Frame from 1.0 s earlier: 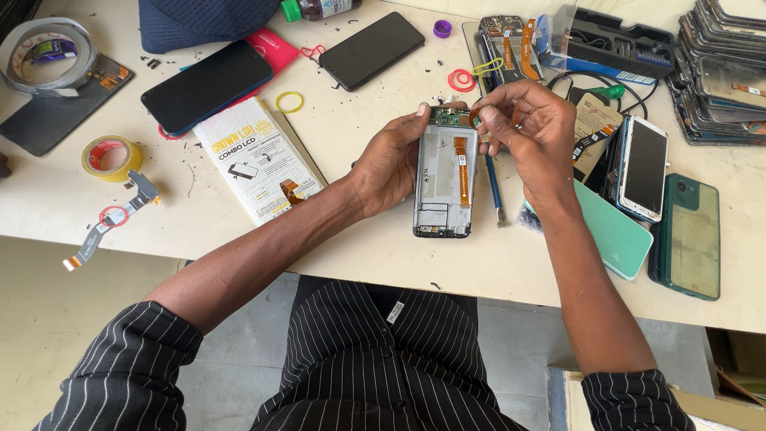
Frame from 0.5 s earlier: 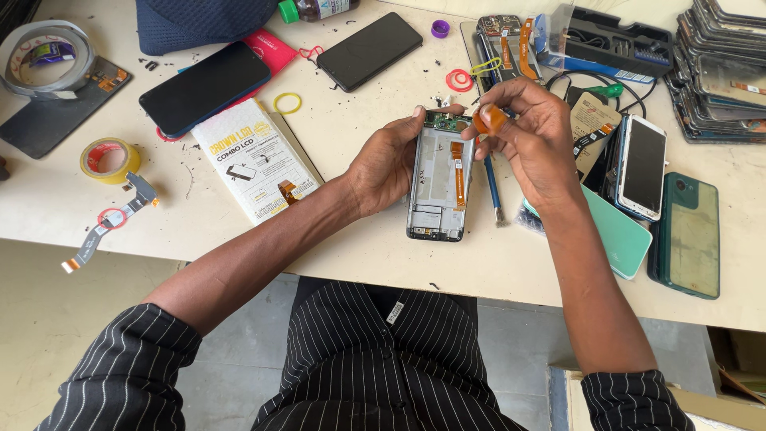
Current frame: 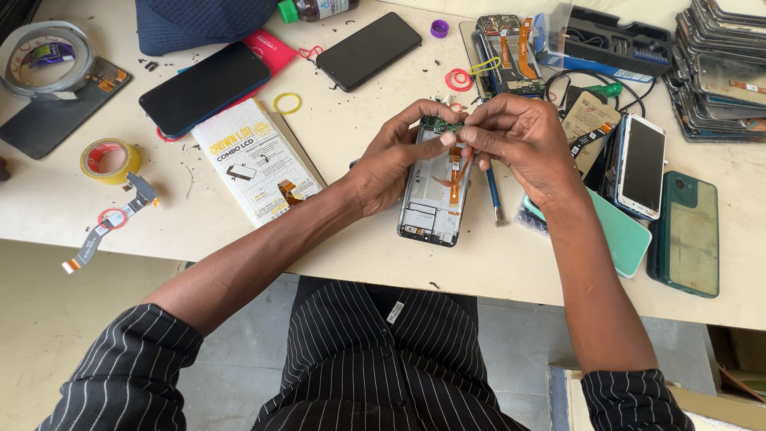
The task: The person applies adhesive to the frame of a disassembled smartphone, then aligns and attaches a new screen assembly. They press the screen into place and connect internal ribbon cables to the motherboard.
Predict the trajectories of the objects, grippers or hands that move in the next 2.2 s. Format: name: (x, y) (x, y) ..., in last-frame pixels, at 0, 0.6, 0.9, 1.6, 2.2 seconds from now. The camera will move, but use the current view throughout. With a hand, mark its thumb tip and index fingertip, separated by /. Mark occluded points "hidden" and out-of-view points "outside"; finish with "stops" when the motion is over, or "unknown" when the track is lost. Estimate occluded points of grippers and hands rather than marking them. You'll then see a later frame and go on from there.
disassembled smartphone frame: (436, 181) (432, 184) (430, 185) (427, 185) (442, 167)
orange ribbon cable: (469, 146) (473, 162) (471, 159) (479, 127) (453, 153)
left hand: (451, 138)/(453, 124) (457, 154)/(448, 153) (455, 148)/(452, 150) (454, 149)/(448, 150) (433, 149)/(442, 100)
right hand: (466, 136)/(468, 125) (470, 133)/(473, 121) (475, 125)/(475, 114) (478, 111)/(476, 103) (450, 137)/(447, 144)

